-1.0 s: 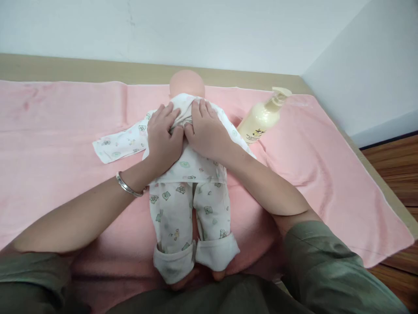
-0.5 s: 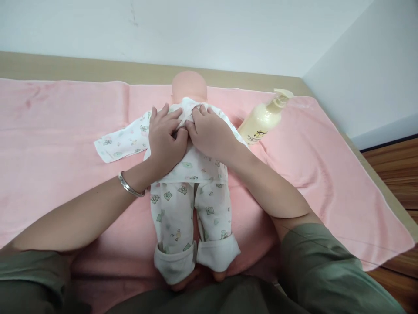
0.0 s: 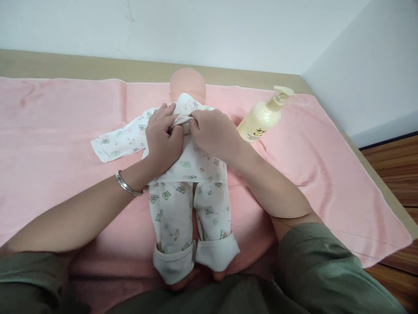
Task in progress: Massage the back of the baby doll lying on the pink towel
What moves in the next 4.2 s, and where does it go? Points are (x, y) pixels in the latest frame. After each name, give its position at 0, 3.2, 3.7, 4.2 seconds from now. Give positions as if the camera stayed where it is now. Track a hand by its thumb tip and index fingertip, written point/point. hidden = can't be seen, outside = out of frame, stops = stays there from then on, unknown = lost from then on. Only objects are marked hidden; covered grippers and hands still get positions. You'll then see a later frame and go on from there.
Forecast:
left hand: (177, 127)/(187, 121) (180, 123)/(181, 106) (177, 124)/(179, 106) (196, 118)/(190, 98)

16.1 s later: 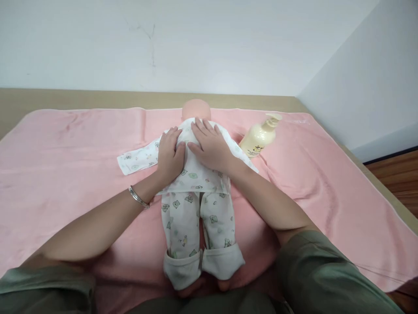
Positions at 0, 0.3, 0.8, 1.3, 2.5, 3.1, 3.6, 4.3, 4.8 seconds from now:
right hand: (190, 142)/(191, 122) (190, 152)/(192, 133) (194, 140)/(201, 123) (193, 140)/(195, 122) stops

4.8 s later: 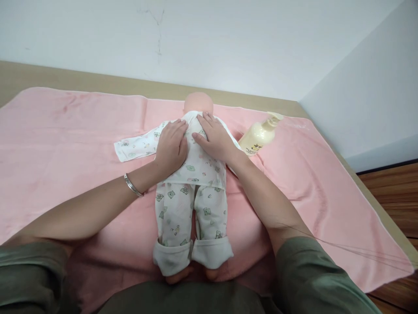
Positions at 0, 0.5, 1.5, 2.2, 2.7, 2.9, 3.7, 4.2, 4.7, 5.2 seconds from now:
right hand: (192, 132)/(196, 114) (194, 133)/(202, 120) (196, 134)/(201, 133) (198, 129)/(203, 136) (198, 126)/(204, 132) (198, 125)/(204, 131) (197, 126)/(203, 126) (197, 130)/(202, 126) (196, 128)/(205, 120) (199, 126)/(203, 126)

